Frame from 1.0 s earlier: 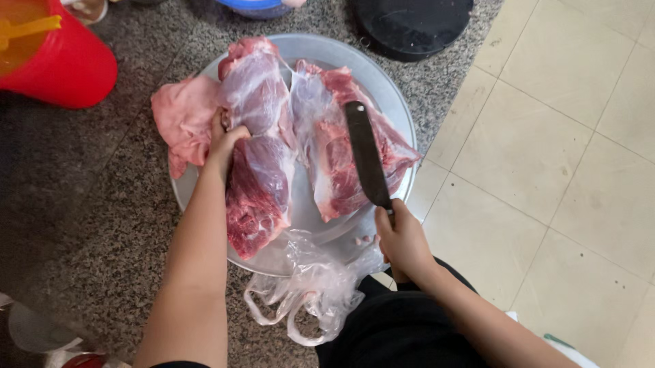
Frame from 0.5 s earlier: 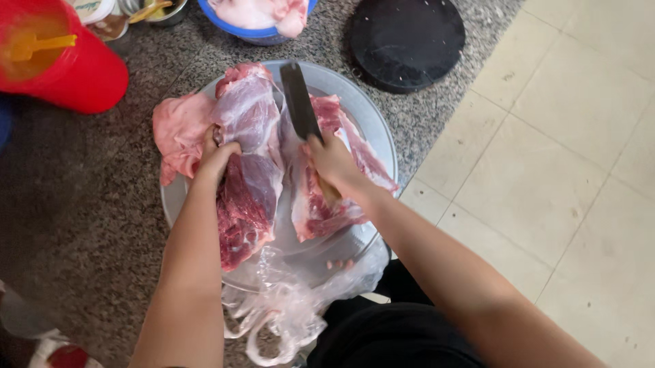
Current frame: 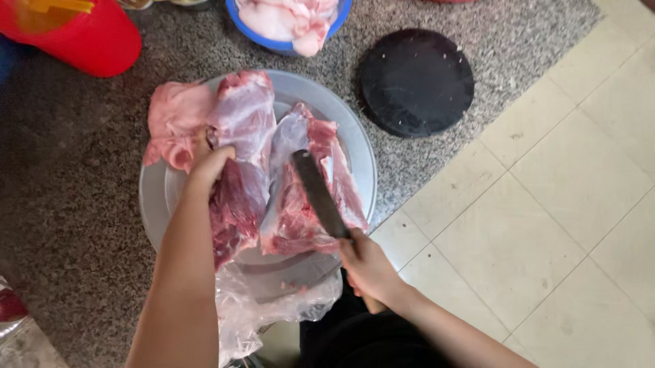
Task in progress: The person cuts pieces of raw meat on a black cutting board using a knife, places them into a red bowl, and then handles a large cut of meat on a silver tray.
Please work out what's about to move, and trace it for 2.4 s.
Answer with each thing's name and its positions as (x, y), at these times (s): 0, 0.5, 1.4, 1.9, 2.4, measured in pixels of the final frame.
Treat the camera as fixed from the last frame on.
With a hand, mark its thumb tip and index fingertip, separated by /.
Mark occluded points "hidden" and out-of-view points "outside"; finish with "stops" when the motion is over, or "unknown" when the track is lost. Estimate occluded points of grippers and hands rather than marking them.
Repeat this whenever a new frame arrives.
cleaver knife with wooden handle: (330, 217) (419, 182) (445, 151) (544, 92) (536, 76)
long cut of raw meat: (242, 166) (248, 168) (290, 129) (415, 15) (431, 40)
left hand: (232, 153)/(216, 127) (242, 154)/(224, 134) (275, 129)/(262, 95) (424, 44)/(435, 3) (438, 83)/(429, 44)
right hand: (341, 242)/(341, 247) (416, 206)/(418, 213) (443, 169)/(440, 174) (539, 113)/(538, 119) (536, 110)/(538, 98)

